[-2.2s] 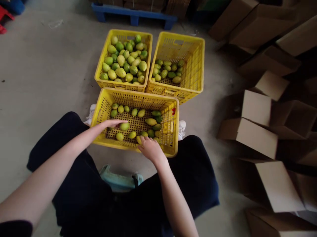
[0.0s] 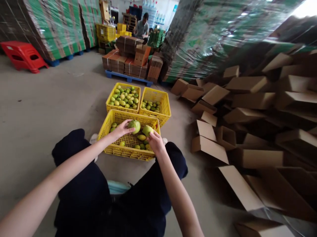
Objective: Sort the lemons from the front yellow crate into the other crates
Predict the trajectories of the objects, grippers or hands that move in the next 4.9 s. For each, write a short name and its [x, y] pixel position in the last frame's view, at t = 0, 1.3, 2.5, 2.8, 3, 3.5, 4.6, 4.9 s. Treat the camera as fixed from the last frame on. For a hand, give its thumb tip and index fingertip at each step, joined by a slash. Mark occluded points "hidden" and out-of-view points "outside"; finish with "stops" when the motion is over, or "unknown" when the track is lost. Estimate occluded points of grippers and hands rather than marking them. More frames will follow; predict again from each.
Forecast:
round bumpy green lemon: [134, 126] [136, 114] [138, 118] [138, 117] [143, 116] [145, 117] [143, 114] [143, 114]
small yellow-green lemon: [148, 131] [145, 117] [136, 115] [134, 115] [131, 114] [136, 114] [134, 109] [135, 108]
left hand: [135, 129]/[134, 122] [133, 114]/[133, 112] [135, 115]/[140, 116] [134, 113]/[139, 115] [133, 113]/[133, 111] [136, 119]/[137, 111] [135, 113]/[134, 108] [134, 112]/[134, 108]
right hand: [149, 132]/[148, 129] [143, 120]/[147, 117] [135, 118]/[134, 116] [135, 120]/[136, 117] [145, 117]/[140, 117] [140, 121]/[146, 113] [145, 115]/[145, 112] [145, 115]/[145, 112]

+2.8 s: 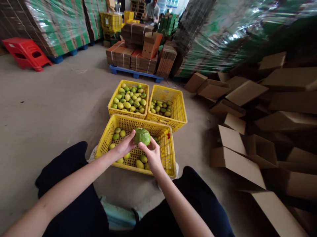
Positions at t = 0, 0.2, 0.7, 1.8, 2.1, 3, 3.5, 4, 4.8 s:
round bumpy green lemon: [143, 137] [151, 136] [154, 136] [151, 132] [151, 132] [155, 132] [155, 134] [146, 134] [148, 137]
small yellow-green lemon: [137, 134] [134, 131] [140, 134] [138, 126] [138, 125] [140, 132] [141, 128] [133, 127] [134, 130]
left hand: [138, 131]/[145, 130] [137, 129]/[137, 124] [140, 139]/[142, 128] [139, 132]/[138, 122] [137, 129]/[138, 122] [141, 138]/[140, 126] [137, 134]/[137, 124] [136, 128]/[138, 126] [133, 127]/[130, 128]
right hand: [138, 142]/[140, 135] [153, 138]/[147, 135] [146, 141]/[155, 129] [153, 136]/[154, 128] [154, 136]/[153, 129] [149, 138]/[157, 127] [153, 140]/[157, 127] [152, 136]/[150, 131] [148, 141]/[147, 133]

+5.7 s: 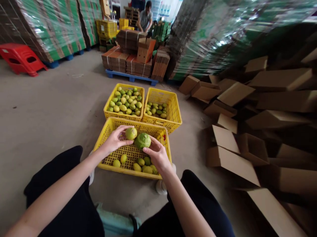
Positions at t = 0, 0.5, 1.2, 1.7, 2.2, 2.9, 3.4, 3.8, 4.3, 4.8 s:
round bumpy green lemon: [143, 141] [150, 145] [151, 154] [157, 144] [134, 140] [138, 141] [141, 141] [144, 142] [150, 143] [146, 141]
small yellow-green lemon: [131, 134] [124, 150] [138, 148] [135, 142] [120, 139] [123, 139] [126, 137] [132, 138] [131, 141] [131, 137]
left hand: [135, 143]/[133, 129] [130, 155]/[126, 153] [143, 157]/[139, 144] [138, 152]/[132, 136] [122, 143]/[122, 133] [125, 147]/[123, 132] [128, 139]/[129, 132] [133, 126]/[135, 132] [132, 134]/[136, 140] [134, 141]/[132, 130]
right hand: [143, 150]/[146, 137] [153, 145]/[151, 145] [148, 156]/[153, 148] [149, 145]/[161, 141] [127, 143]/[138, 136] [132, 147]/[142, 135] [146, 141]/[144, 138] [147, 141]/[147, 139] [155, 134]/[144, 138] [137, 145]/[146, 131]

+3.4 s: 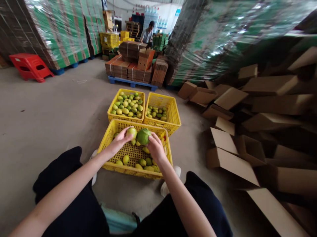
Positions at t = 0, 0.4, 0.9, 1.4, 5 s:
round bumpy green lemon: [144, 137] [146, 138] [152, 140] [149, 136] hidden
left hand: [133, 135]/[133, 130] [136, 124]/[139, 130] [135, 132]/[139, 138] [138, 136]/[136, 127] unknown
right hand: [148, 137]/[146, 135] [149, 137]/[149, 136] [156, 131]/[146, 136] [141, 140]/[148, 128] [130, 144]/[124, 147]

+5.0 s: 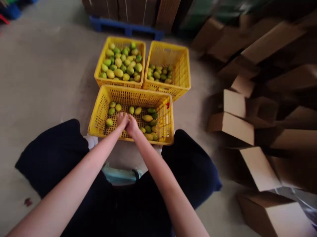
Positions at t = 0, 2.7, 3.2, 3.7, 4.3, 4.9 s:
pear-shaped green-yellow lemon: [147, 118] hidden [175, 136] [159, 109] [152, 110] [153, 104]
large pale yellow lemon: [155, 137] hidden [155, 110] [127, 89] [126, 102] [121, 97]

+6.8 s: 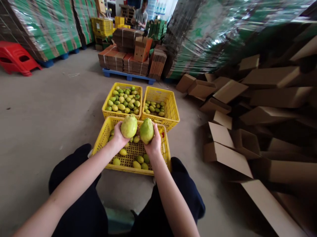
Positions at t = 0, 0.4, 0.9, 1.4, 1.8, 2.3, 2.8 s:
pear-shaped green-yellow lemon: [147, 131] [141, 125] [133, 117] [137, 120] [133, 126] [125, 164] [118, 165]
large pale yellow lemon: [129, 126] [133, 131] [150, 127] [155, 124] [150, 128] [182, 139] [181, 143]
left hand: [124, 120]/[129, 120] [129, 121]/[137, 121] [141, 123]/[130, 111] [140, 130]/[137, 112] [133, 115]/[136, 118] [128, 147]/[129, 148] [118, 115]/[120, 117]
right hand: [154, 123]/[149, 121] [129, 136]/[135, 123] [141, 131]/[156, 119] [147, 128]/[159, 119] [158, 124]/[150, 123] [191, 132]/[180, 129] [187, 138]/[179, 135]

